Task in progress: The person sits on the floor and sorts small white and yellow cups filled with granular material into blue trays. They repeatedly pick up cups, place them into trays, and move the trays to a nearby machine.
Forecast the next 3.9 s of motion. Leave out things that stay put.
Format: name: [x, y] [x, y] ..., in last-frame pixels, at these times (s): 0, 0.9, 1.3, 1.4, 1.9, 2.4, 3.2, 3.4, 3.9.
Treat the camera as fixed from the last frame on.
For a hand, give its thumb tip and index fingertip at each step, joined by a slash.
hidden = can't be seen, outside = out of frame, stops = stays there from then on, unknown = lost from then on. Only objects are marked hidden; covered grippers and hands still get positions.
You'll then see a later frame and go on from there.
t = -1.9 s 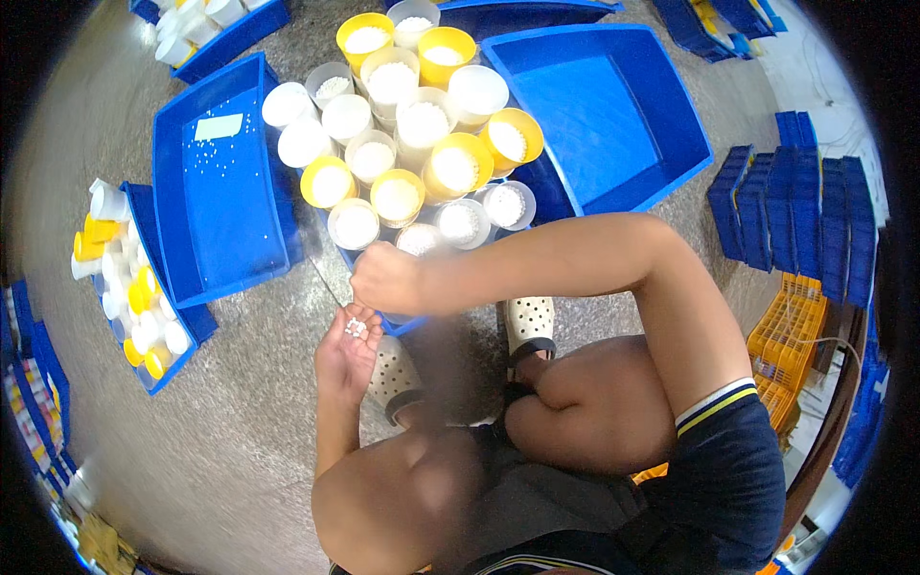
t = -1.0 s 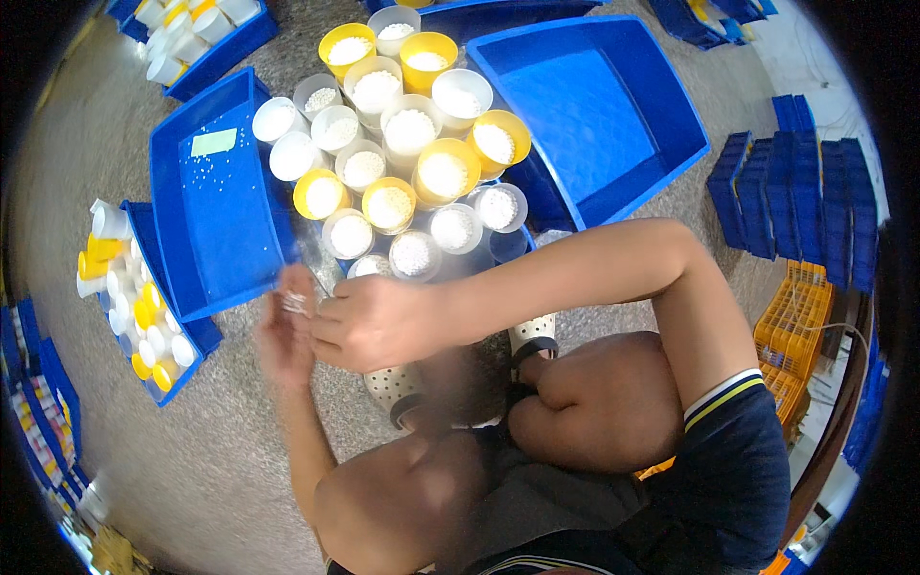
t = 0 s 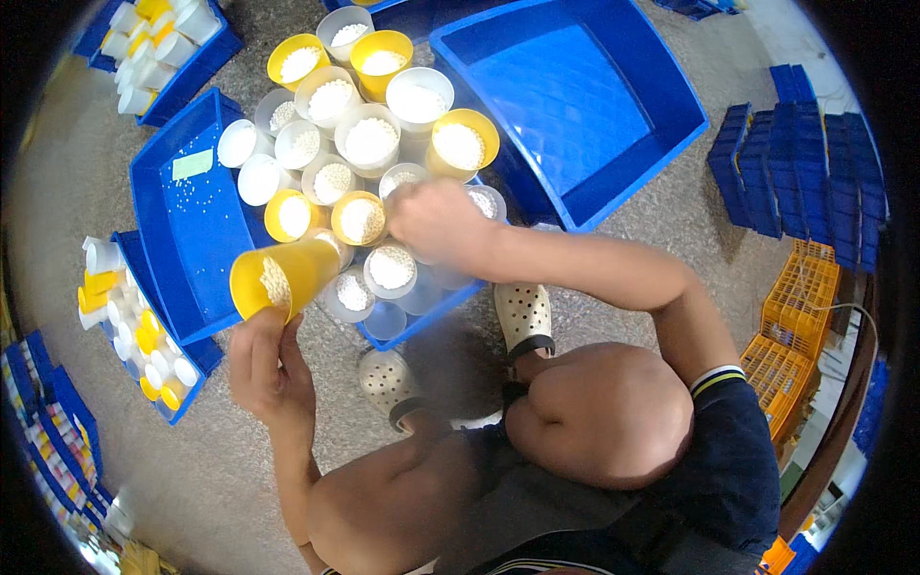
yellow cup of white beads: [280, 279] [353, 265] [398, 191] [395, 197] [409, 195] [406, 181] stops
yellow cup of white beads: [463, 144] [463, 144] [459, 142] [459, 146] [459, 145] [446, 152] hidden hidden hidden
yellow cup of white beads: [99, 282] [99, 282] [99, 282] [99, 282] [99, 282] [99, 282] [99, 282] [99, 282] [147, 345]
translucent cup of white beads: [103, 257] [103, 257] [103, 257] [103, 257] [103, 257] [103, 257] [103, 257] [103, 257] [143, 317]
blue tray filled with cups: [155, 338] [155, 338] [155, 338] [155, 338] [155, 338] [155, 338] [155, 338] [171, 353] [206, 404]
left hand: [287, 317]/[278, 308] [354, 309]/[354, 300] [383, 249]/[398, 220] [383, 256]/[398, 229] [402, 251]/[406, 237] [290, 293]/[278, 281] [206, 390]/[197, 382] [237, 404]/[226, 397] [234, 443]/[209, 437]
right hand: [422, 231]/[415, 221] [353, 150]/[309, 125] [500, 135]/[487, 113] [493, 141]/[481, 110] [464, 160]/[461, 108] [451, 178]/[411, 117] [179, 291]/[153, 296] [123, 289]/[107, 296] [150, 345]/[148, 343]

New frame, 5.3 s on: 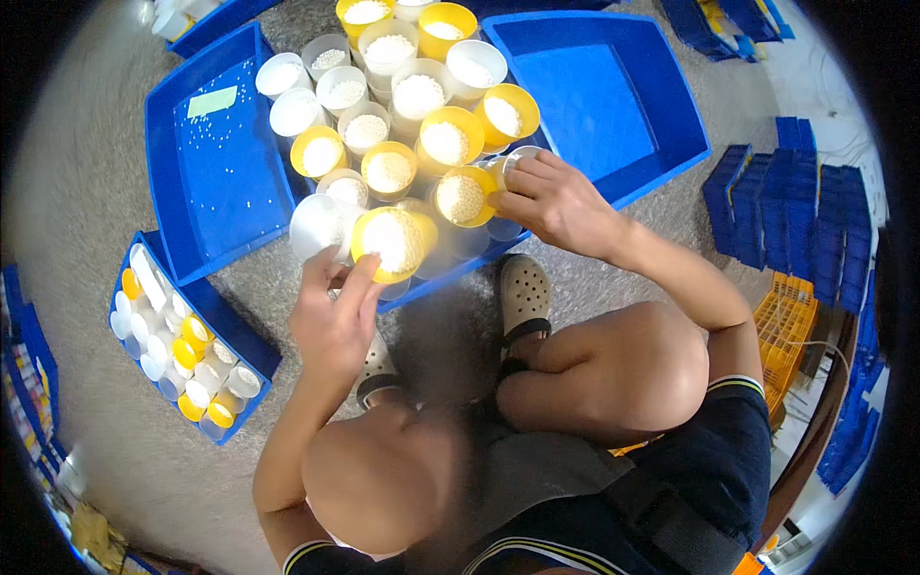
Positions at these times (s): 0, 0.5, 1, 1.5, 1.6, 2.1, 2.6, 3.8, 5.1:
translucent cup of white beads: [322, 229] [350, 239] [355, 242] [355, 242] [355, 242] [355, 242] [355, 242] hidden hidden
yellow cup of white beads: [391, 241] [412, 225] [419, 236] [419, 236] [419, 236] [419, 236] [419, 236] hidden hidden
white paper slip: [148, 277] [148, 277] [148, 277] [148, 277] [148, 277] [148, 277] [148, 277] [131, 286] [124, 386]
left hand: [373, 289]/[369, 260] [397, 267]/[399, 229] [343, 284]/[330, 260] [353, 243]/[356, 244] [353, 242]/[358, 246] [349, 242]/[350, 230] [267, 209]/[276, 197] [224, 368]/[195, 376] [221, 382]/[210, 379]
right hand: [521, 215]/[499, 198] [542, 200]/[532, 173] [472, 216]/[470, 217] [479, 206]/[464, 198] [492, 200]/[465, 185] [481, 205]/[470, 196] [277, 243]/[235, 246] [173, 271]/[162, 274] [148, 262]/[147, 263]

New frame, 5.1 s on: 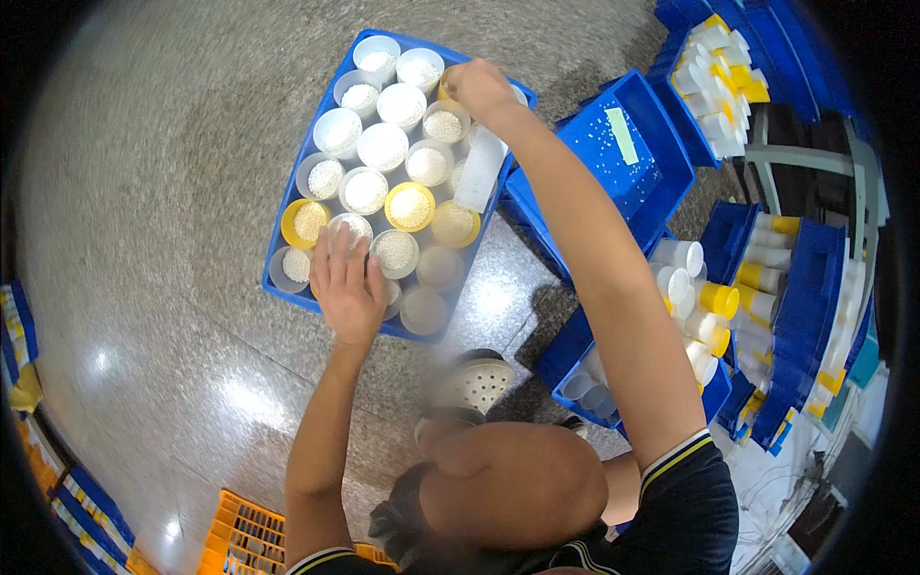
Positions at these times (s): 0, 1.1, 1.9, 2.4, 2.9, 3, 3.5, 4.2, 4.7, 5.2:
left hand: [372, 259]/[364, 239] [370, 259]/[363, 242] [366, 260]/[355, 242] [363, 259]/[352, 243] [360, 259]/[350, 243] [353, 257]/[340, 241] [342, 257]/[319, 243] [343, 257]/[322, 242] [333, 258]/[308, 247] [331, 259]/[309, 247]
right hand: [458, 85]/[447, 79] [445, 119]/[448, 119] [561, 148]/[562, 134] [418, 165]/[421, 170] [482, 153]/[479, 144] [538, 158]/[546, 151] [400, 211]/[400, 215] [405, 210]/[403, 214] [441, 194]/[440, 193] [516, 173]/[518, 164]

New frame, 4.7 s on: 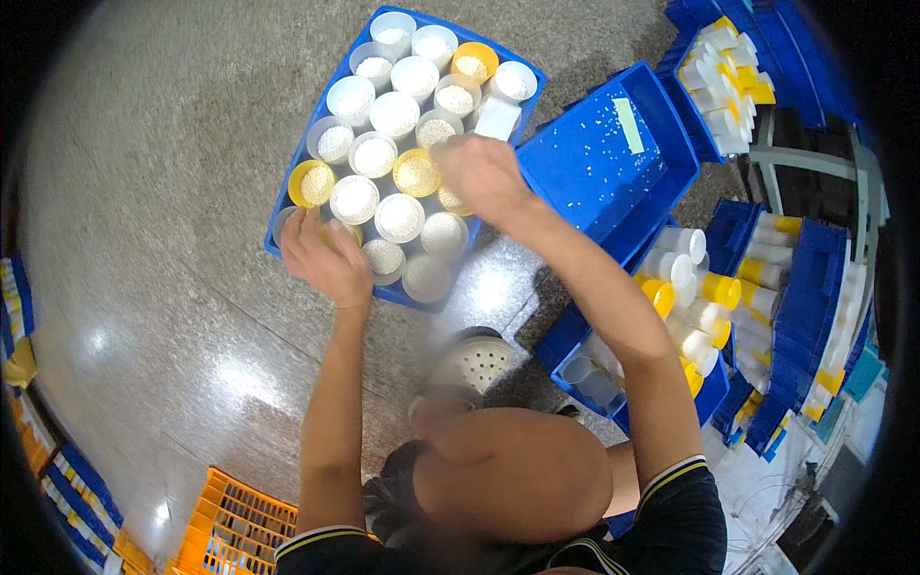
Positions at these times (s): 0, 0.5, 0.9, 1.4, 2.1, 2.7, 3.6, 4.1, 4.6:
left hand: [338, 222]/[313, 210] [335, 223]/[314, 210] [315, 233]/[288, 223] [310, 232]/[280, 226] [307, 238]/[262, 243] [300, 247]/[266, 253] [309, 237]/[269, 253] stops
right hand: [449, 164]/[448, 164] [524, 147]/[526, 139] [427, 216]/[421, 210] [456, 198]/[453, 199] [384, 271]/[384, 270] [340, 233]/[323, 226] [461, 155]/[459, 154] [331, 191]/[327, 189] [377, 144]/[362, 137]

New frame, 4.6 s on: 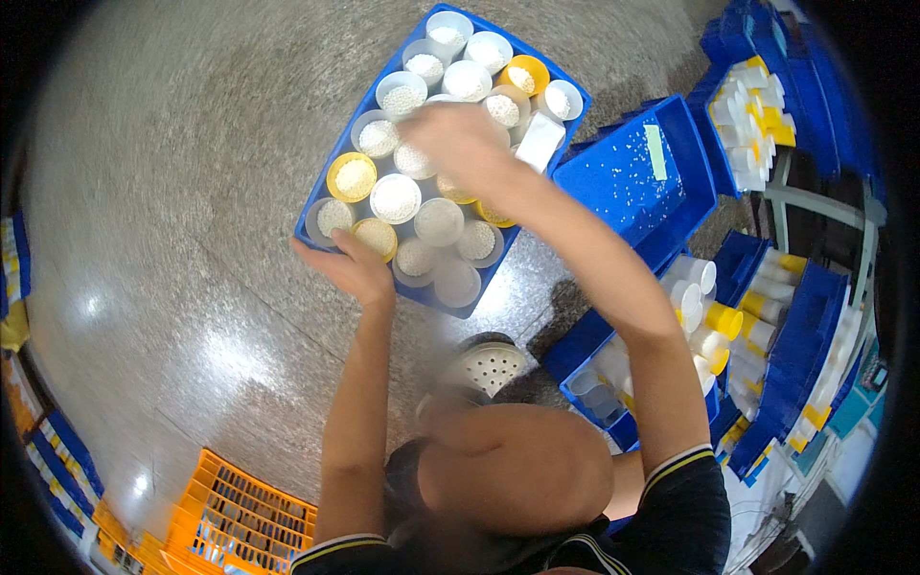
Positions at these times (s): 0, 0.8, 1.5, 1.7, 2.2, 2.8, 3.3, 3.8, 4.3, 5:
right hand: [423, 145]/[408, 136] [594, 171]/[591, 157] [388, 102]/[385, 110] [377, 103]/[373, 112] [604, 161]/[598, 140] [416, 69]/[411, 69] [638, 141]/[639, 129] [450, 32]/[447, 31] [452, 37]/[450, 37] [582, 70]/[583, 58]

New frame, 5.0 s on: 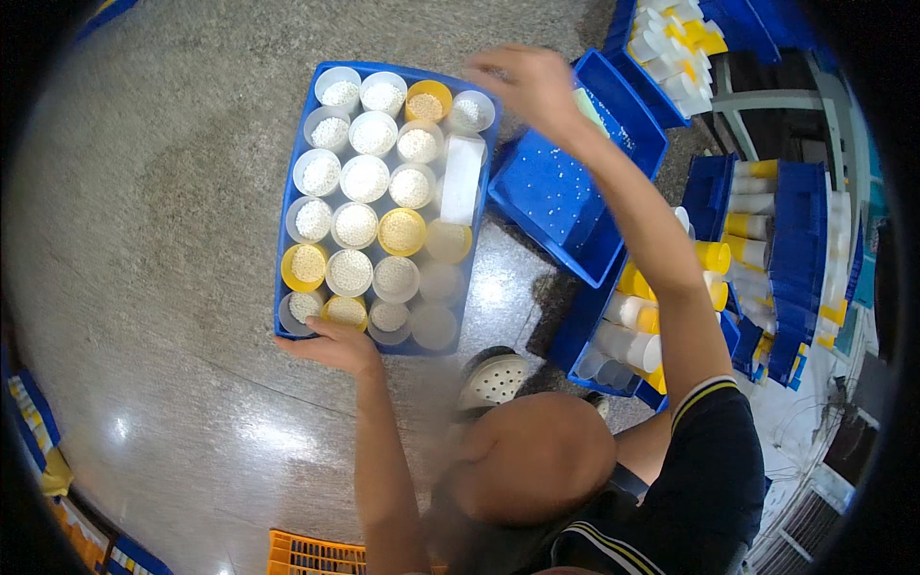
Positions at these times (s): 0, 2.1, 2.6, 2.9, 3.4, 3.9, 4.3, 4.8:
blue tray filled with cups: [385, 207] [373, 140] [429, 160] stops
blue tray with scattered beads: [578, 167] [578, 167] [580, 175] [546, 219] [521, 246] [520, 239] [560, 215] [545, 231]
white paper slip: [461, 178] [538, 147] [571, 182] [550, 232] [607, 268] [667, 313] [711, 350] [715, 370]
light green paper slip: [589, 111] [589, 111] [589, 111] [550, 131] [520, 211] [513, 236] [725, 317] [710, 364]
left hand: [307, 315]/[275, 336] [277, 239]/[250, 256] [514, 267]/[516, 235] [497, 322]/[486, 307] [484, 358]/[475, 340] [479, 341]/[478, 338] [509, 301]/[524, 290] [485, 323]/[498, 318]
right hand: [477, 76]/[474, 61] [556, 183]/[555, 165] [572, 211]/[574, 195] [557, 176]/[555, 157] [519, 258]/[523, 242] [529, 270]/[524, 259] [736, 351]/[741, 333] [707, 375]/[717, 363]

